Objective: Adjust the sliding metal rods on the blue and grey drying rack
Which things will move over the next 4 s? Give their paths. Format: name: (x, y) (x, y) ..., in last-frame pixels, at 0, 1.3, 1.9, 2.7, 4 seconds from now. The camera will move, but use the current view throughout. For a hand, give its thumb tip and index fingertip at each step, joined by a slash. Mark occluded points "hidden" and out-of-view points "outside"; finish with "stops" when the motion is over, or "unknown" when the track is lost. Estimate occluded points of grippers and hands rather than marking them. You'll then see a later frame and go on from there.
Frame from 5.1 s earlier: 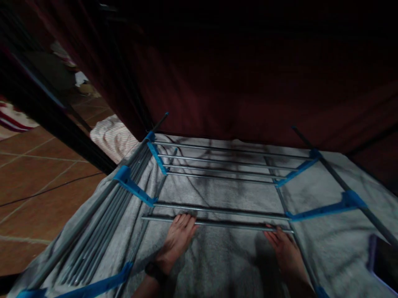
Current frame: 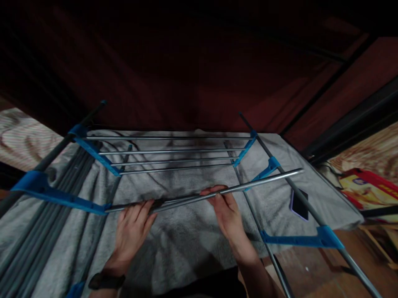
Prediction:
grey metal rod: (202, 197) (191, 210) (182, 212) (186, 210) (187, 212)
left hand: (155, 213)/(155, 201) (171, 226)/(178, 211) (152, 222)/(161, 213) (151, 224)/(160, 211) (152, 228)/(162, 223)
right hand: (216, 195)/(211, 192) (184, 213)/(176, 216) (204, 211)/(200, 204) unknown

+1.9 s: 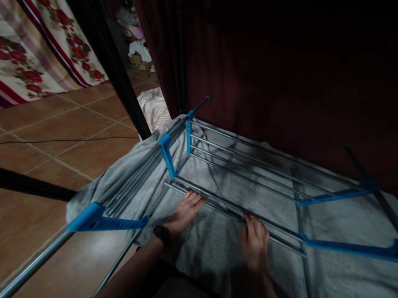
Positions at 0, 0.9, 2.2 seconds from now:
left hand: (199, 204)/(208, 201) (198, 205)/(208, 200) (195, 208)/(203, 209)

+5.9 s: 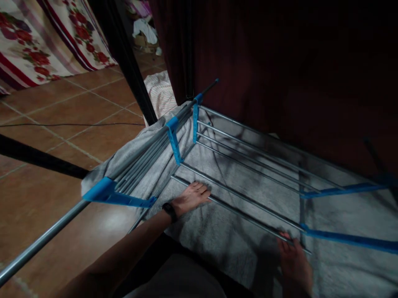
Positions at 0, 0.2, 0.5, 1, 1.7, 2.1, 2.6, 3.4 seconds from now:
grey metal rod: (233, 210) (232, 209) (230, 207) (225, 201) (230, 195) (235, 197) (243, 198) (239, 190)
left hand: (211, 201)/(207, 198) (211, 201)/(206, 197) (212, 199)/(205, 196) (210, 198)/(207, 191) (194, 182)/(196, 178) (192, 179)/(192, 173) (195, 174)/(189, 177) (195, 169)/(198, 170)

